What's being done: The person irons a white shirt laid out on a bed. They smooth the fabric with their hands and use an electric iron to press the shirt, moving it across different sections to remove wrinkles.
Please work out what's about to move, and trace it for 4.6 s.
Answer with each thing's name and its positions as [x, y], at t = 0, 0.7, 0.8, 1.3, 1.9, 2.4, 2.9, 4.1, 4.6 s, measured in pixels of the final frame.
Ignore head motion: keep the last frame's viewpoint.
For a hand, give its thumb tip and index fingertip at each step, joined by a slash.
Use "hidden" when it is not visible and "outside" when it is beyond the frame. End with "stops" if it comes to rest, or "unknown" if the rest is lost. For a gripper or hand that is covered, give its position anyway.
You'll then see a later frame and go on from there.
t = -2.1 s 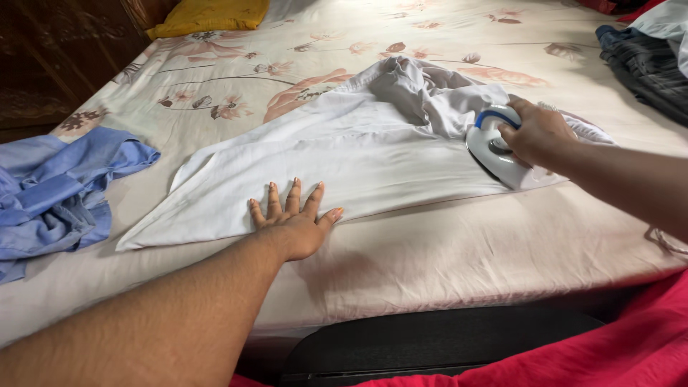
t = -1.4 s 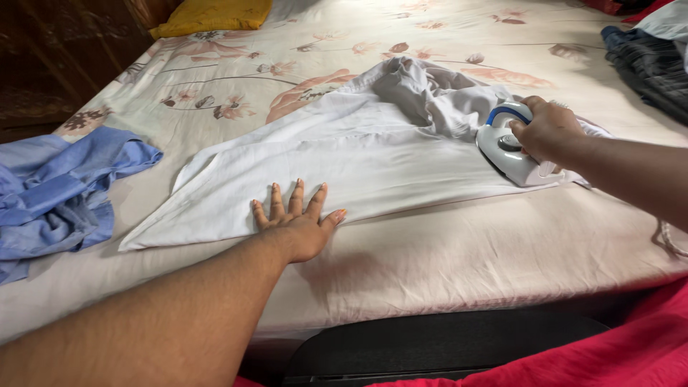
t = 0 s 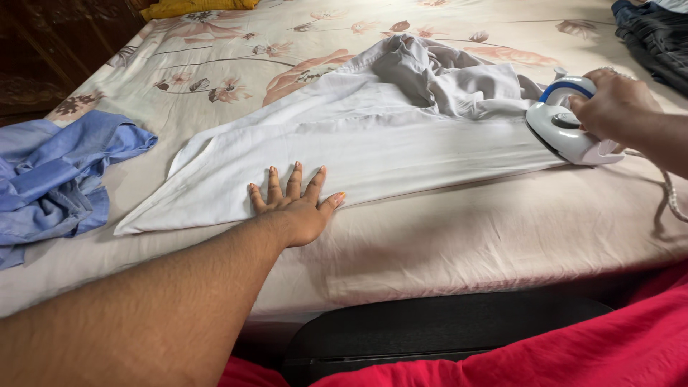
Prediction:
white and blue electric iron: [568, 126] [575, 129] [578, 130] [491, 154] [434, 128] [400, 155] [378, 133] [332, 157] [319, 146]
left hand: [341, 199]/[322, 170] [340, 200]/[321, 170] [341, 200]/[322, 171] [338, 202]/[321, 172] [277, 202]/[247, 172] [275, 202]/[246, 173] [273, 200]/[245, 171] [268, 204]/[236, 169] [264, 205]/[229, 169]
right hand: [567, 106]/[588, 84] [576, 107]/[595, 90] [577, 109]/[595, 94] [488, 126]/[498, 107] [430, 104]/[439, 83] [391, 132]/[399, 109] [368, 114]/[376, 91] [318, 137]/[325, 117] [304, 125]/[314, 109]

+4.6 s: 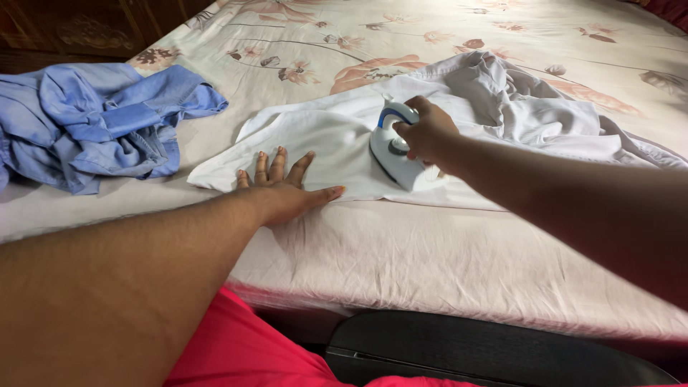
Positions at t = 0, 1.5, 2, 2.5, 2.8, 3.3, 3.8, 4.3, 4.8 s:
white and blue electric iron: [400, 149] [320, 134] [302, 130] [299, 148] [276, 152] [241, 177] [228, 183] [230, 182] [265, 196]
left hand: [341, 195]/[308, 153] [312, 203]/[252, 158] [312, 201]/[253, 157] [292, 200]/[237, 157] [261, 206]/[206, 162] [254, 215]/[185, 169] [252, 235]/[176, 167] [255, 236]/[183, 172] [259, 235]/[205, 171]
right hand: [393, 127]/[403, 113] [308, 114]/[315, 101] [289, 110]/[295, 97] [281, 127]/[288, 115] [255, 130]/[261, 114] [217, 154]/[224, 136] [203, 166]/[209, 145] [209, 167]/[211, 143] [251, 175]/[253, 147]

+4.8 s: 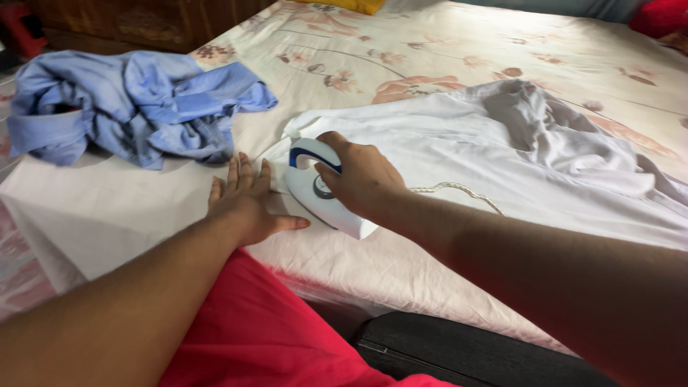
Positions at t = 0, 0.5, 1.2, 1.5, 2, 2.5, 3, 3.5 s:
white and blue electric iron: [327, 189] [375, 166] [477, 190] [507, 198] [654, 232] [685, 235] outside outside
left hand: [310, 227]/[263, 161] [325, 216]/[290, 166] [333, 220]/[307, 174] [349, 216]/[311, 178] [415, 225]/[394, 181] [421, 227]/[398, 182] [419, 229]/[393, 185] [421, 230]/[396, 189]
right hand: [319, 168]/[321, 143] [369, 142]/[371, 128] [477, 167]/[485, 145] [508, 177]/[515, 158] [656, 208]/[675, 189] outside outside outside

